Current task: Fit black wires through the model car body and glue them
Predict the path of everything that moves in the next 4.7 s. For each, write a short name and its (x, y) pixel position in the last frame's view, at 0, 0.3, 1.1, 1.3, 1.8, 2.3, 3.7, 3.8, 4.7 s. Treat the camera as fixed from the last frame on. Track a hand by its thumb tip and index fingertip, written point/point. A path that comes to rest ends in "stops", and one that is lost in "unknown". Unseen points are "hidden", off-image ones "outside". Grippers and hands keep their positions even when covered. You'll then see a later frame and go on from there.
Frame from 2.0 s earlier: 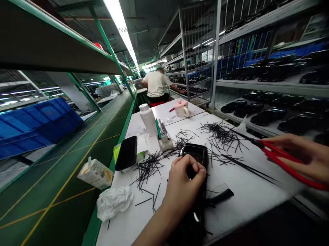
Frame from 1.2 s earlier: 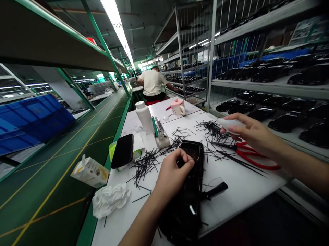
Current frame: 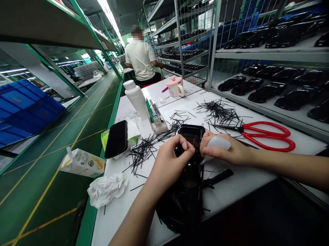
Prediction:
small translucent glue bottle: (217, 144) (217, 144) (219, 143) (218, 144) (221, 139) (246, 101) (245, 109) stops
black tweezers: hidden hidden hidden hidden hidden hidden (248, 138) (248, 138) (236, 152)
black model car body: (184, 181) (184, 182) (184, 183) (183, 184) (181, 180) (186, 175) (185, 185) (185, 185) (183, 181)
left hand: (193, 149)/(186, 152) (193, 149)/(186, 152) (193, 150)/(186, 152) (193, 150)/(186, 153) (192, 150)/(184, 153) (191, 151)/(184, 153) (203, 156)/(192, 160) (202, 156)/(192, 161) (187, 141)/(179, 142)
right hand: (201, 151)/(205, 159) (201, 150)/(206, 160) (202, 148)/(206, 158) (201, 149)/(205, 159) (208, 141)/(210, 151) (240, 106)/(235, 102) (228, 149)/(227, 145) (229, 148)/(228, 145) (223, 164)/(223, 163)

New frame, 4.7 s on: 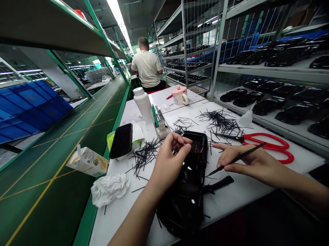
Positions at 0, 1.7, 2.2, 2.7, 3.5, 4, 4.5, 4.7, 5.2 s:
black tweezers: (236, 159) (228, 154) (225, 150) (225, 146) (225, 150) (220, 150) (230, 157) (234, 159) (234, 159)
black model car body: (186, 183) (185, 184) (186, 184) (186, 185) (185, 183) (185, 184) (183, 189) (183, 189) (180, 186)
left hand: (191, 145)/(183, 146) (196, 149)/(192, 151) (197, 150)/(193, 151) (196, 150)/(193, 152) (197, 150)/(194, 152) (196, 149)/(193, 151) (194, 151)/(193, 152) (194, 152)/(195, 153) (195, 160)/(197, 160)
right hand: (224, 170)/(224, 169) (215, 166)/(212, 164) (209, 166)/(207, 166) (210, 161)/(210, 163) (210, 165)/(210, 165) (207, 166)/(208, 168) unknown

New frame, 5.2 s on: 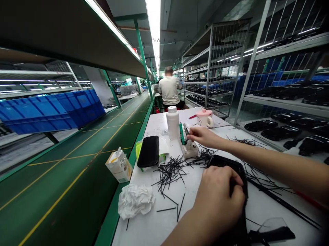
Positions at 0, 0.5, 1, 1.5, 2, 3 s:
black model car body: (226, 215) (228, 218) (232, 219) (232, 219) (228, 210) (229, 212)
thin metal pin: (186, 135) (262, 133) (262, 186) (259, 188) (272, 176) hidden
left hand: (239, 189)/(242, 189) (229, 178)/(234, 176) (229, 177)/(235, 175) (227, 175)/(233, 173) (188, 148)/(190, 148) (182, 151)/(183, 151)
right hand: (187, 134)/(195, 135) (258, 125)/(267, 134) (266, 171)/(276, 183) (260, 176)/(268, 188) (274, 158)/(280, 169) (235, 173)/(216, 147)

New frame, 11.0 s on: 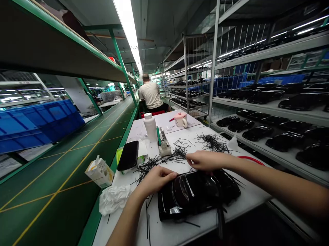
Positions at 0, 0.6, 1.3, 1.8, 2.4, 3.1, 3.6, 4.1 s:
black tweezers: hidden hidden (240, 174) (225, 170) (242, 145) (242, 183) (228, 205) hidden
black model car body: (198, 192) (200, 192) (200, 192) (200, 191) (199, 192) (196, 193) (190, 189) (190, 189)
left hand: (180, 174)/(171, 187) (179, 176)/(172, 187) (178, 176)/(173, 187) (178, 174)/(174, 186) (176, 172)/(178, 174) (175, 170)/(173, 174) (165, 163)/(163, 165) (166, 165)/(165, 167)
right hand: (192, 167)/(191, 168) (192, 168)/(195, 172) (209, 159)/(209, 160) (229, 175)/(220, 171) (229, 152)/(226, 148) (221, 201)/(221, 196) (205, 207)/(205, 207) unknown

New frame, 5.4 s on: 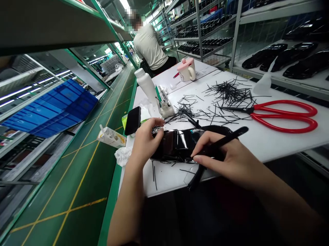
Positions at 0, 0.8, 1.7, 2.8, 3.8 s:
black tweezers: (221, 143) (229, 136) (226, 144) (240, 129) (240, 129)
left hand: (162, 130)/(164, 127) (175, 151)/(171, 159) (171, 153)/(167, 154) (176, 149)/(168, 142) (178, 148)/(171, 143)
right hand: (196, 156)/(197, 156) (197, 152)/(203, 149) (212, 155)/(213, 137) (200, 117)/(204, 113) (203, 119)/(207, 118)

